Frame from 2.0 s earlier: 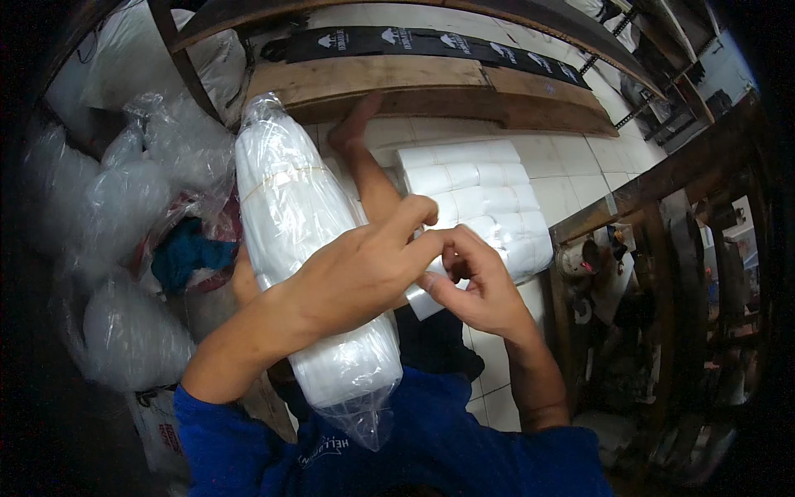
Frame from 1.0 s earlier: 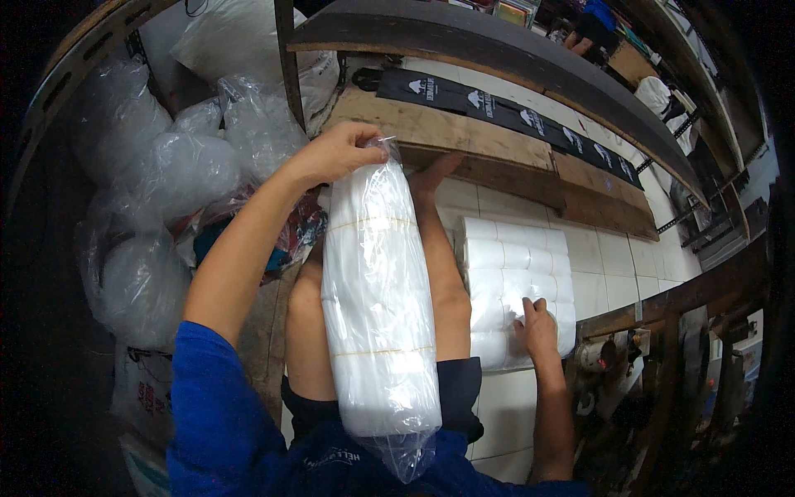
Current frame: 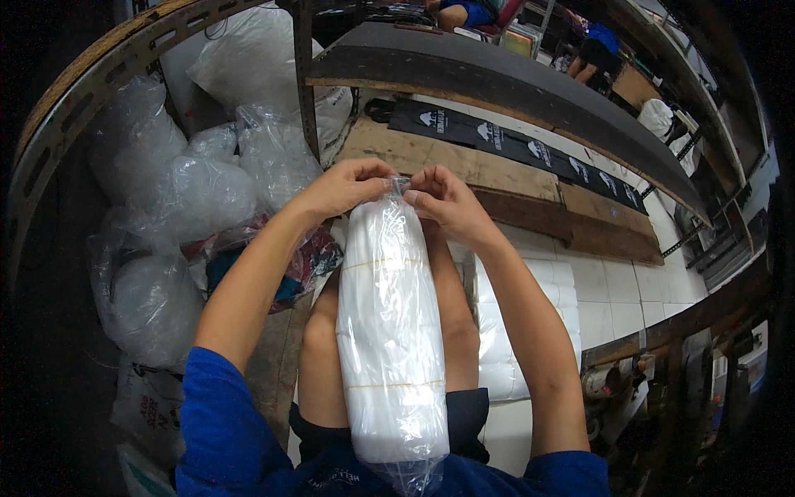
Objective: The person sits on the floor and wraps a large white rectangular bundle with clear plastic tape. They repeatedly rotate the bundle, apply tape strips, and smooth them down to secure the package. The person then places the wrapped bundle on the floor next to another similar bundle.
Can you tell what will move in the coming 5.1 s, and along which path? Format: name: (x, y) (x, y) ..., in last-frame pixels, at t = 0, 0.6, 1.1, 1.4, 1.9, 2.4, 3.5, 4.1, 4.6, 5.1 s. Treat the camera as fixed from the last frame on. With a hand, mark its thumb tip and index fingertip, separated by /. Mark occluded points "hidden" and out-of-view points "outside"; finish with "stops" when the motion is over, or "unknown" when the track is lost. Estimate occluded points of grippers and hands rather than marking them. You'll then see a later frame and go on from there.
left hand: (391, 186)/(395, 187) (381, 187)/(388, 187) (377, 178)/(384, 171) (387, 154)/(394, 150) (387, 190)/(387, 183) (378, 164)/(392, 163) (374, 173)/(378, 171) (387, 179)/(388, 171) (387, 208)/(384, 205) (383, 218)/(383, 201)
right hand: (409, 194)/(411, 183) (404, 186)/(403, 182) (405, 189)/(400, 181) (392, 202)/(388, 189) (394, 187)/(399, 184) (380, 187)/(373, 176) (387, 184)/(391, 183) (387, 183)/(386, 173) (388, 186)/(391, 178) (404, 221)/(398, 213)

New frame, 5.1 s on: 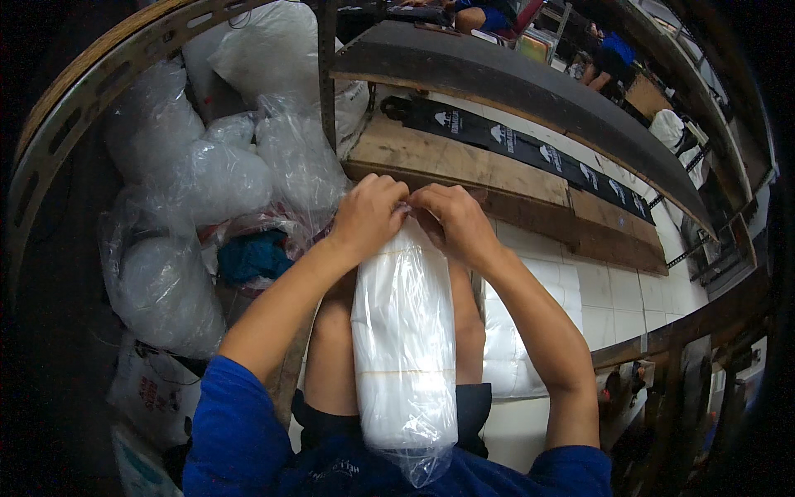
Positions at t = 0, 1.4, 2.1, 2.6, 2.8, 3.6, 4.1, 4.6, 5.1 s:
plastic-wrapped white bundle: (405, 326) (407, 334) (413, 337) (418, 333) (420, 331) (404, 339) (406, 333) stops
roll of clear tape: (556, 356) (556, 356) (556, 356) (543, 360) (539, 361) (445, 278) (419, 244) (397, 208) (413, 210)
left hand: (400, 209)/(401, 193) (402, 269)/(412, 229) (388, 264)/(407, 235) (397, 270)/(409, 237) (401, 278)/(409, 238) (405, 283)/(412, 248) (412, 291)/(409, 249) (403, 251)/(397, 243) (411, 260)/(400, 241)
right hand: (421, 212)/(415, 205) (421, 269)/(422, 262) (575, 298)/(572, 285) (537, 344)/(553, 332) (531, 345)/(542, 344) (454, 212)/(444, 220) (423, 188)/(421, 197) (408, 180)/(404, 188) (409, 204)/(409, 211)

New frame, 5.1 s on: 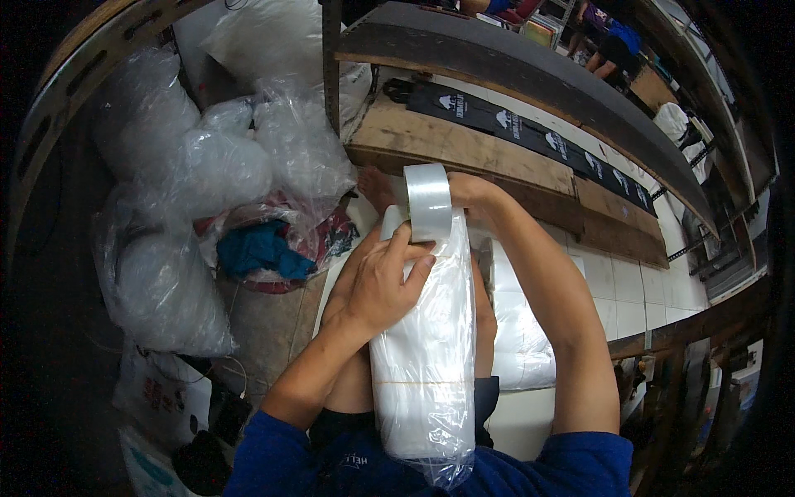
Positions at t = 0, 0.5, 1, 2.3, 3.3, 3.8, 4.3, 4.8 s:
plastic-wrapped white bundle: (425, 333) (423, 332) (421, 332) (419, 359) (424, 341) (424, 334) (428, 348) (429, 381)
roll of clear tape: (427, 203) (423, 205) (417, 206) (443, 369) outside outside outside outside
left hand: (427, 258)/(415, 238) (423, 259)/(410, 245) (417, 262)/(408, 247) (405, 271)/(403, 220) (397, 265)/(411, 233) (394, 276)/(411, 252) (412, 305)/(433, 257) (409, 468)/(423, 442)
right hand: (420, 195)/(419, 201) (422, 211)/(413, 208) (399, 201)/(397, 199) (457, 341)/(445, 301) outside/(430, 492) outside/(438, 492) outside outside

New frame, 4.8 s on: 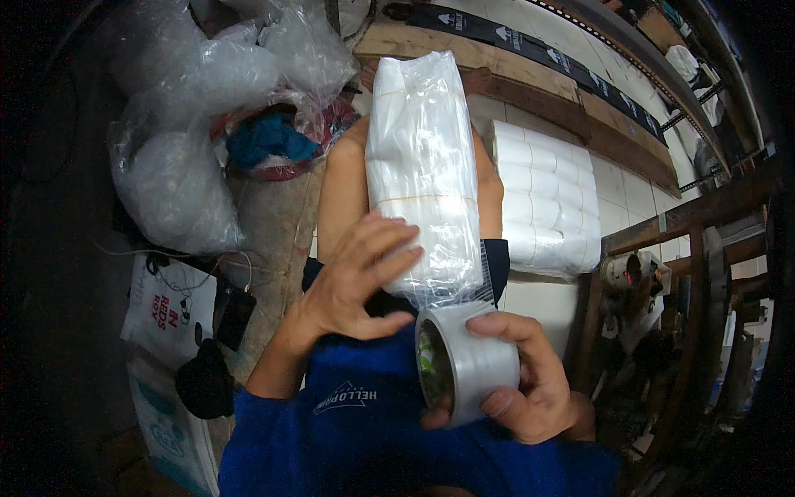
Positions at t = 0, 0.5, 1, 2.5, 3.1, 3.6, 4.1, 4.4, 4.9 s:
roll of clear tape: (467, 364) (471, 374) (473, 371) (462, 381) (445, 362) (427, 325) (425, 327) (423, 331) (424, 322)
left hand: (408, 306)/(421, 253) (432, 278)/(430, 265) (437, 240)/(438, 231) (434, 236)/(411, 178) (428, 226)/(384, 132) (398, 65)/(389, 48) (454, 131)/(423, 73) (449, 261)/(441, 169) (428, 335)/(447, 252)
right hand: (481, 397)/(472, 316) (477, 400)/(465, 325) (475, 407)/(459, 329) (455, 407)/(446, 342) (440, 376)/(434, 336) (419, 338)/(420, 306) (417, 340)/(421, 312) (415, 342)/(420, 319) (426, 346)/(422, 307)

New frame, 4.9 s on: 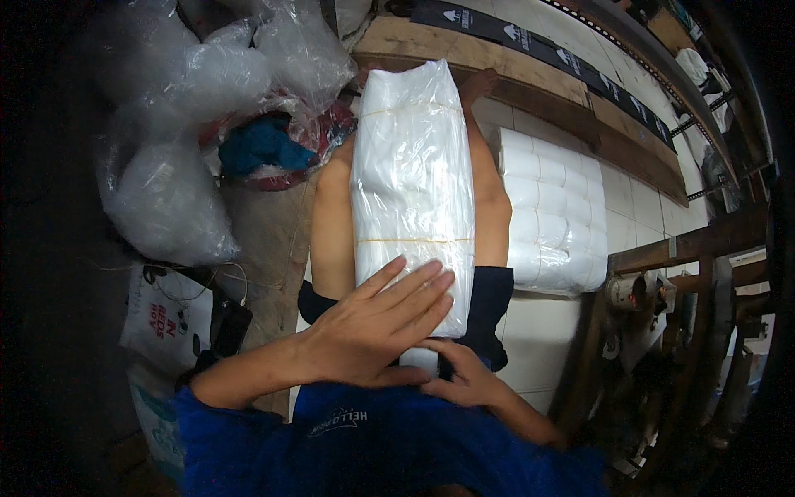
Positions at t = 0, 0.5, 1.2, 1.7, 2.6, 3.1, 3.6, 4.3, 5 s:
plastic-wrapped white bundle: (414, 199) (407, 189) (408, 107) (401, 135) (448, 103) (445, 96) (400, 102) (433, 102) (438, 116)
roll of clear tape: (419, 362) (422, 355) (414, 289) (414, 22) (479, 11) (472, 13) outside (453, 5) (469, 9)
left hand: (421, 375)/(444, 295) (333, 297)/(341, 198) (325, 114)/(360, 68) outside/(381, 6) (418, 115)/(422, 87) (437, 202)/(451, 150) (298, 128)/(342, 100) (400, 151)/(396, 122) (379, 114)/(385, 102)
right hand: (420, 379)/(418, 339) (451, 329)/(462, 239) (475, 187)/(471, 113) outside outside/(476, 2) outside/(491, 9) outside (467, 5)/(462, 15) (485, 13)/(484, 14)

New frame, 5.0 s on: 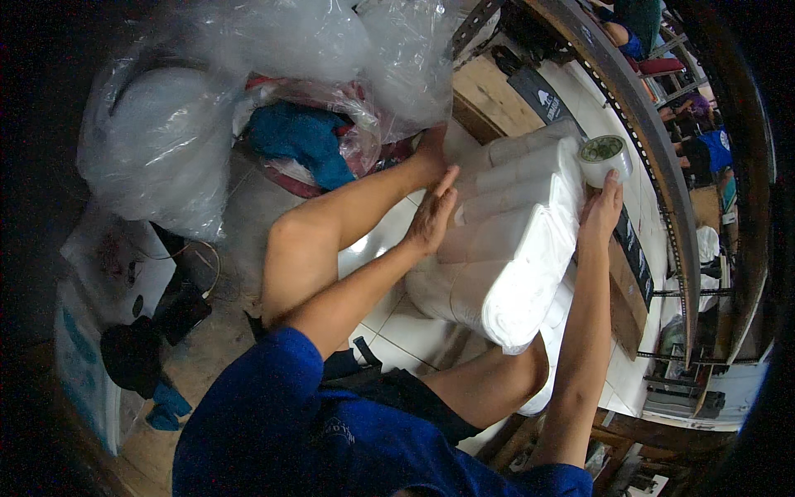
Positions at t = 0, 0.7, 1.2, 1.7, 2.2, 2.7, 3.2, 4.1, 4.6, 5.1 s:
plastic-wrapped white bundle: (507, 236) (513, 239) (505, 232) (482, 263) (477, 255) (473, 240) (462, 234) (489, 252) (466, 247) (459, 247)
roll of clear tape: (605, 160) (603, 153) (591, 143) (567, 137) (560, 126) (576, 129) (570, 117) (569, 147) (541, 123) (548, 126)
left hand: (460, 202)/(466, 182) (496, 247)/(496, 203) (474, 254)/(475, 214) (414, 315)/(432, 256) (413, 242)/(427, 205) (454, 200)/(464, 187) (453, 122)/(459, 115) (560, 131)/(559, 124) (538, 116)/(544, 113) (550, 121)/(552, 120)
right hand: (612, 173)/(605, 165) (614, 166)/(607, 162) (597, 155)/(590, 150) (562, 154)/(553, 136) (556, 136)/(545, 125) (586, 192)/(577, 170) (557, 196)/(541, 176) (604, 142)/(585, 123) (569, 187)/(554, 169) (512, 255)/(487, 242)

